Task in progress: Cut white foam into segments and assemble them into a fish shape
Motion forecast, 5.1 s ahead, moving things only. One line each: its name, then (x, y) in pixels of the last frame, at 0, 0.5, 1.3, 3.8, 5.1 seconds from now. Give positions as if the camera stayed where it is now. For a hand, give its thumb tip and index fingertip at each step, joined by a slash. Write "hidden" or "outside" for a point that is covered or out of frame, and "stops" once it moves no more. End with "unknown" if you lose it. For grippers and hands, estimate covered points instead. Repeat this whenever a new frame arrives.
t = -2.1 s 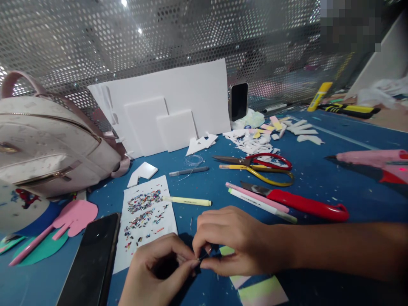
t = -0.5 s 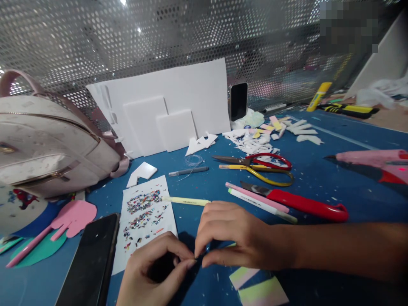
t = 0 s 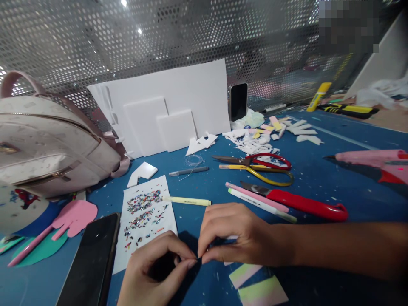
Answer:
left hand: (190, 256)/(193, 265) (190, 255)/(180, 235) (191, 257)/(183, 236) (202, 291)/(215, 293) (144, 208)/(143, 209)
right hand: (203, 267)/(202, 260) (205, 254)/(209, 254) (203, 260)/(207, 260) (215, 189)/(209, 187) (199, 248)/(202, 251)

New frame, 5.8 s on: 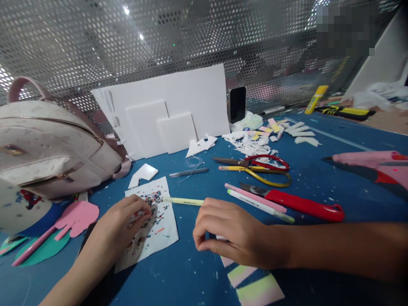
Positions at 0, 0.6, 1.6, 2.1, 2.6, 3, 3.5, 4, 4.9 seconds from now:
left hand: (145, 212)/(148, 215) (144, 211)/(143, 211) (147, 213)/(150, 215) (146, 208)/(146, 211) (147, 204)/(145, 210) (149, 211)/(143, 215) (148, 221)/(151, 227) (151, 220)/(153, 226) (187, 231)/(179, 235)
right hand: (199, 245)/(201, 248) (197, 245)/(201, 247) (198, 243)/(201, 246) (198, 246)/(202, 248) (199, 246)/(202, 249) (198, 245)/(202, 248) (198, 246)/(202, 249) (199, 247)/(201, 249) (199, 233)/(205, 238)

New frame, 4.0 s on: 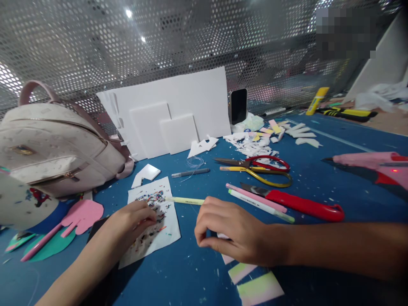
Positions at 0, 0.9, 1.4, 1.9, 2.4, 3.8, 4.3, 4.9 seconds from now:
left hand: (154, 219)/(155, 225) (190, 228)/(182, 233) (190, 233)/(180, 233) (191, 235)/(182, 237) (191, 236)/(181, 239) (192, 236)/(183, 240) (192, 236)/(181, 237) (192, 235)/(181, 237)
right hand: (201, 243)/(203, 246) (201, 230)/(207, 235) (203, 228)/(207, 234) (203, 228)/(210, 236) (202, 227)/(207, 233) (202, 230)/(208, 236) stops

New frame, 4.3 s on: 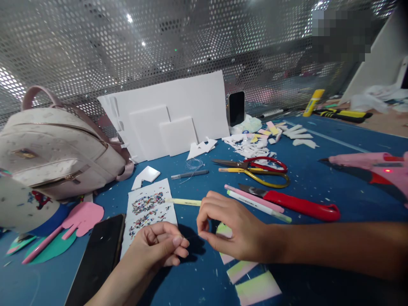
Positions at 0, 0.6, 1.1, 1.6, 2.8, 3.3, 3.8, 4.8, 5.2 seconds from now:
thin clear thread: hidden hidden hidden (199, 240) hidden hidden (196, 255) stops
tiny bead: (182, 238) (182, 238) (183, 237) (189, 243) hidden hidden (195, 259) stops
left hand: (190, 236)/(180, 238) (190, 235)/(180, 237) (192, 235)/(181, 237) (199, 242)/(185, 244) (204, 284)/(200, 299) unknown
right hand: (202, 232)/(208, 235) (202, 231)/(208, 235) (202, 232)/(207, 235) (204, 236)/(207, 238) (205, 213)/(206, 215) (211, 190)/(209, 191) (202, 258)/(198, 254) (203, 253)/(205, 251) (202, 253)/(204, 251)

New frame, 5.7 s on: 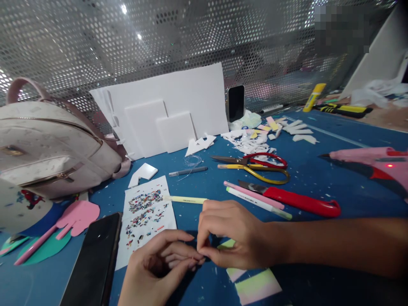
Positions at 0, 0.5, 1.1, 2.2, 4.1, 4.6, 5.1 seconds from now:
thin clear thread: (198, 254) (197, 250) (192, 255) (194, 256) (201, 250) (193, 251) (189, 240)
left hand: (199, 255)/(191, 240) (197, 250)/(191, 240) (200, 253)/(193, 241) (200, 251)/(189, 251) unknown
right hand: (202, 251)/(205, 251) (202, 248)/(203, 248) (197, 260)/(193, 252) (196, 266)/(197, 253) (212, 162)/(212, 164) (196, 258)/(193, 251) (196, 245)/(191, 247)

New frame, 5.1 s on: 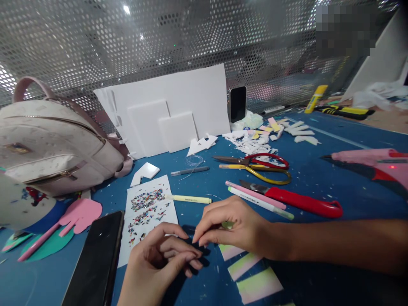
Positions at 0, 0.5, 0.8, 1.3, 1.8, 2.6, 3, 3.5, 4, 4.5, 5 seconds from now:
thin clear thread: (192, 238) (199, 227) (193, 237) (195, 247) stops
left hand: (199, 245)/(186, 239) (178, 231)/(180, 236) (183, 239)/(180, 240) (188, 244)/(179, 239) (186, 244)/(179, 238) (187, 247)/(181, 240) (187, 246)/(181, 240) (190, 246)/(182, 239) (186, 244)/(175, 234) (186, 243)/(176, 234) (186, 243)/(178, 236)
right hand: (199, 243)/(194, 244) (201, 230)/(205, 247) (203, 248)/(214, 252) (200, 267)/(213, 258) (201, 267)/(211, 258) (199, 264)/(210, 258) (199, 266)/(210, 260) (200, 270)/(208, 259) (201, 265)/(211, 258) stops

